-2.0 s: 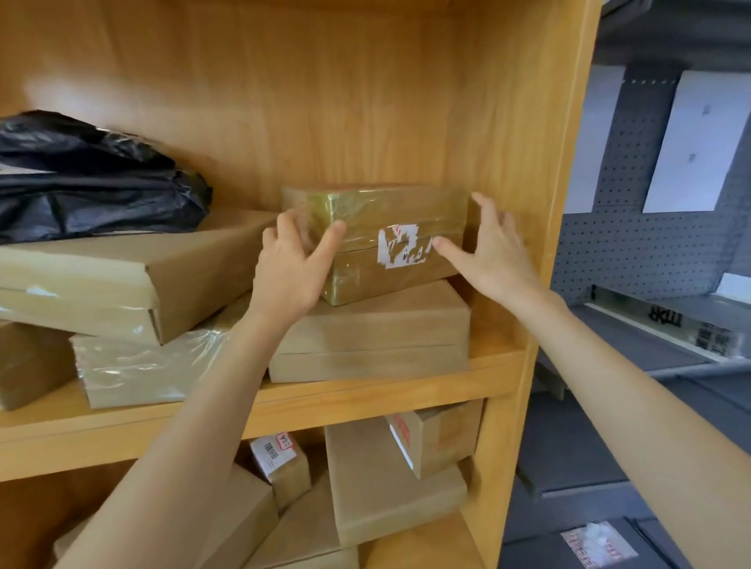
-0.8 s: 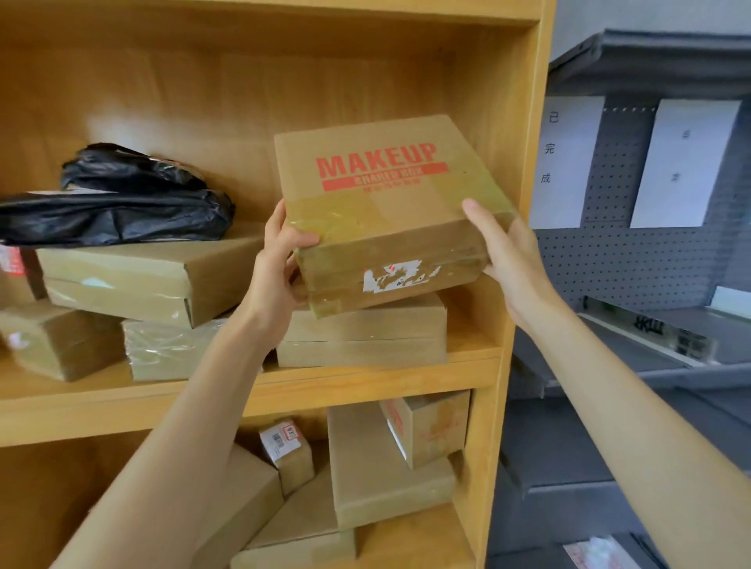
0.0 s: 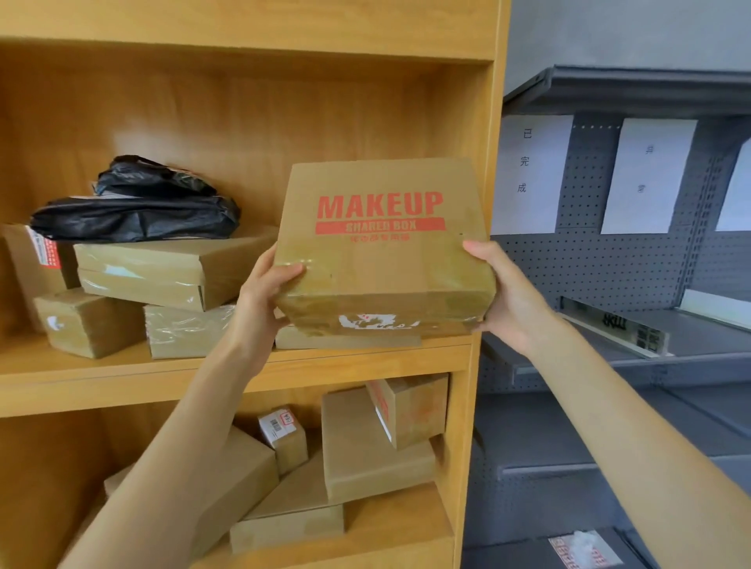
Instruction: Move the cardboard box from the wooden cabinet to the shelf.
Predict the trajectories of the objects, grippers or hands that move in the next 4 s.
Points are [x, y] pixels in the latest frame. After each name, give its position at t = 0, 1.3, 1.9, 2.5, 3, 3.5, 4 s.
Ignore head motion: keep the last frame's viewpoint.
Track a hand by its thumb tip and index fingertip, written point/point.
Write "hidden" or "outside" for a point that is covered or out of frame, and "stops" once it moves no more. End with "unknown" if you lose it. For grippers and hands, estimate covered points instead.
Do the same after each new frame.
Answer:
taped cardboard box with red MAKEUP print: [384, 246] [353, 205] [319, 208] [338, 228] [353, 240] [317, 210] [346, 213]
left hand: [309, 273]/[304, 242] [337, 250]/[303, 200] [335, 226]/[278, 207] [295, 258]/[282, 233] [313, 268]/[279, 225] [320, 253]/[279, 247] [192, 212]/[213, 235]
right hand: [451, 244]/[440, 244] [397, 228]/[401, 200] [354, 263]/[386, 194] [383, 280]/[445, 207] [387, 286]/[447, 217] [355, 275]/[405, 282] [425, 258]/[407, 266]

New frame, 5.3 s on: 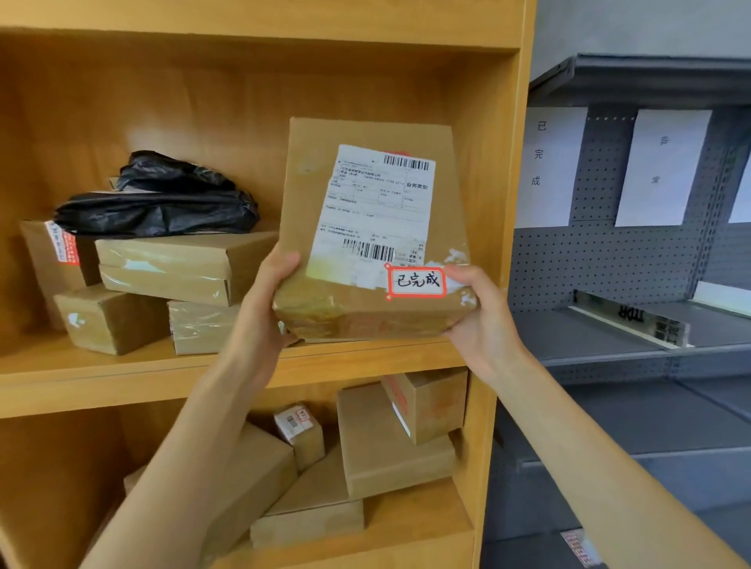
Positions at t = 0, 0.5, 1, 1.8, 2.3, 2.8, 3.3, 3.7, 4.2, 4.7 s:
taped cardboard box with red MAKEUP print: [374, 229] [393, 233] [666, 256] [690, 291] [589, 286] [571, 306] stops
left hand: [303, 256]/[316, 250] [316, 281]/[332, 257] [620, 299]/[584, 280] [655, 289]/[665, 294] [566, 271]/[577, 277] [549, 284]/[561, 296] [545, 284]/[553, 300] [545, 278]/[527, 288] [598, 291]/[584, 287] [638, 362]/[610, 357]
right hand: [438, 273]/[422, 254] [466, 279]/[453, 269] outside outside/[731, 294] [631, 270]/[608, 276] [600, 284]/[587, 290] [597, 285]/[589, 292] [611, 277]/[607, 279] [679, 285]/[676, 272] [730, 348]/[725, 336]

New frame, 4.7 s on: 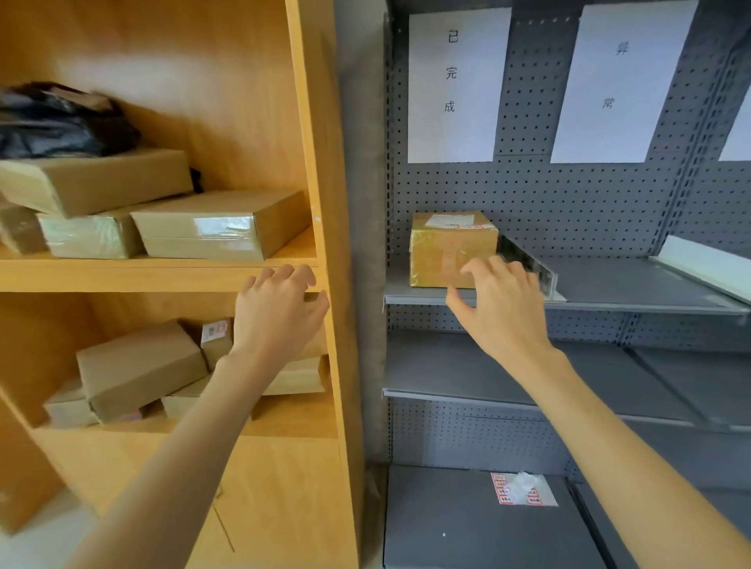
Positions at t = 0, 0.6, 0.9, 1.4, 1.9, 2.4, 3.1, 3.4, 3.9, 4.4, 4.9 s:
flat plain cardboard box: [221, 224] [221, 224] [221, 224] [221, 224] [222, 222] [225, 220] [172, 226] [81, 201] outside outside outside
left hand: [324, 286]/[311, 280] [76, 285]/[67, 282] [33, 284]/[29, 281] [118, 216]/[112, 209] [194, 195]/[184, 192] [206, 197]/[197, 200] [142, 226]/[135, 213] [58, 215]/[90, 204] outside/[2, 227] outside outside/[34, 240]
right hand: [452, 285]/[468, 274] [218, 269]/[243, 256] [156, 272]/[183, 259] [211, 203]/[242, 185] [249, 191]/[288, 203] [245, 199]/[263, 212] [188, 208]/[246, 206] [98, 237]/[162, 159] [32, 295]/outside [1, 252]/[118, 245] outside/[145, 224]

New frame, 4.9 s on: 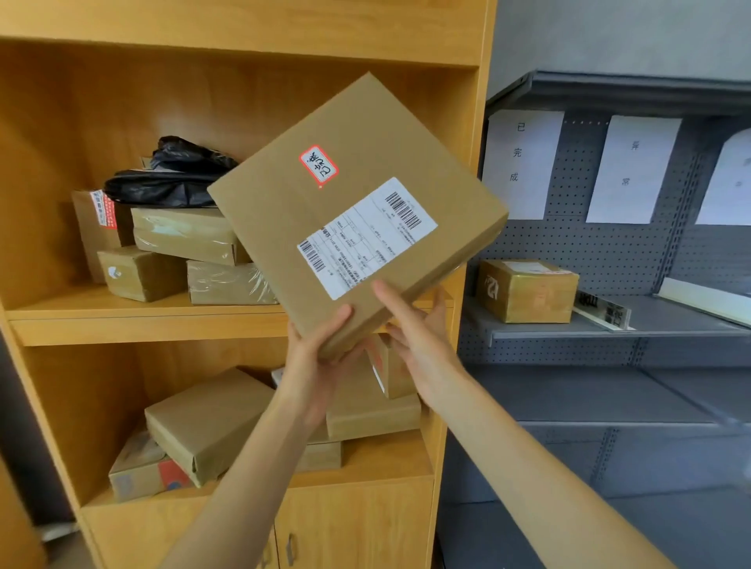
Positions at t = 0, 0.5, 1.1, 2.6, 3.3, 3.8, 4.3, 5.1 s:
flat plain cardboard box: [358, 214] [364, 261] [369, 238] [630, 296] [565, 233] [536, 249] stops
left hand: [354, 315]/[331, 289] [274, 306]/[273, 282] [340, 334]/[286, 271] [610, 327]/[545, 294] [546, 237]/[522, 226] [512, 234]/[498, 239] [506, 235]/[492, 243] [544, 244]/[527, 241]
right hand: [368, 290]/[427, 274] [420, 290]/[455, 263] [449, 271]/[504, 267] [712, 325]/[701, 299] [609, 235]/[608, 223] [576, 235]/[580, 232] [574, 234]/[576, 234] [575, 250]/[575, 239]

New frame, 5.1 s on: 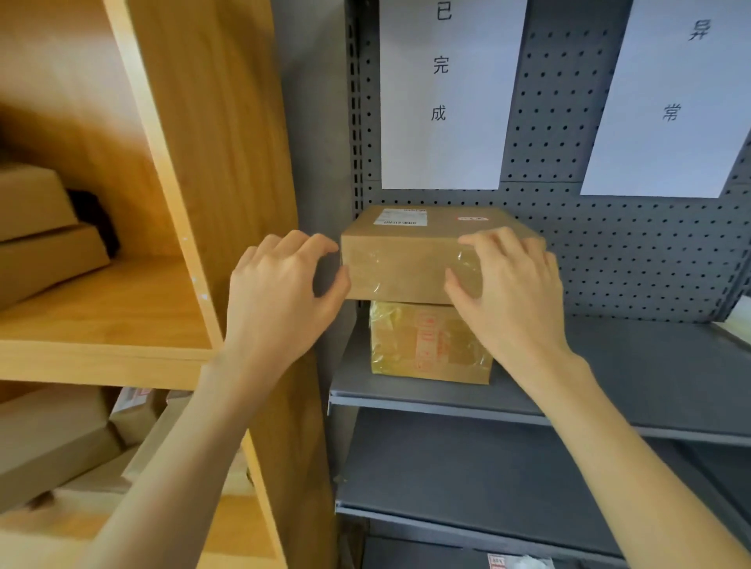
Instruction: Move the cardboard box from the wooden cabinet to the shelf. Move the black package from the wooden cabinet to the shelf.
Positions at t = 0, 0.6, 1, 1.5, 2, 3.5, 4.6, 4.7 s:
left hand: [345, 260]/[331, 249] outside outside outside outside outside outside outside
right hand: [449, 268]/[464, 243] [65, 344]/[105, 309] outside outside outside outside outside outside

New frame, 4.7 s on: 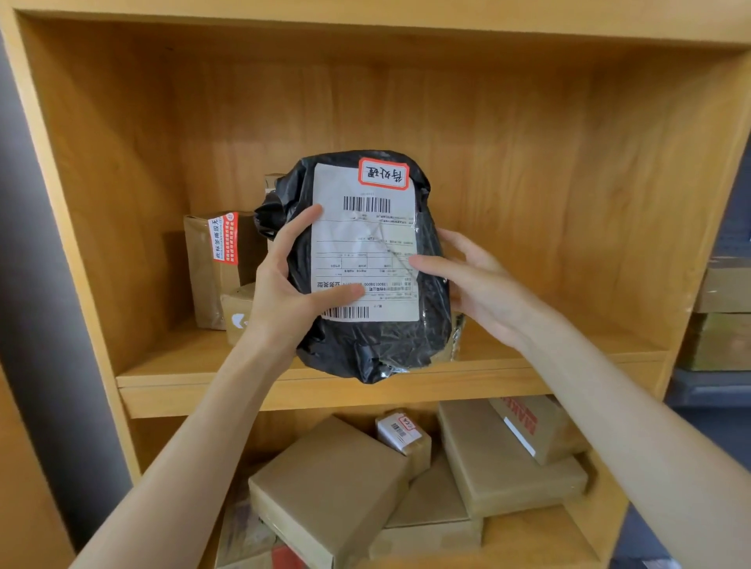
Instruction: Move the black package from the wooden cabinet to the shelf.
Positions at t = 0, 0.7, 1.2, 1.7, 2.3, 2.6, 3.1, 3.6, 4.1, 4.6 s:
small black plastic package: [365, 264] [437, 258] [415, 301] [376, 261] [438, 302] [523, 303] outside outside outside outside
left hand: [365, 291]/[326, 208] [379, 273]/[322, 164] [411, 310]/[408, 300] [371, 281]/[367, 272] [398, 316]/[393, 288] [484, 329]/[476, 284] outside outside outside outside
right hand: [406, 263]/[412, 228] [458, 249]/[426, 204] [412, 248]/[373, 248] [395, 283]/[403, 217] [452, 328]/[449, 275] [536, 333]/[578, 258] outside outside outside outside

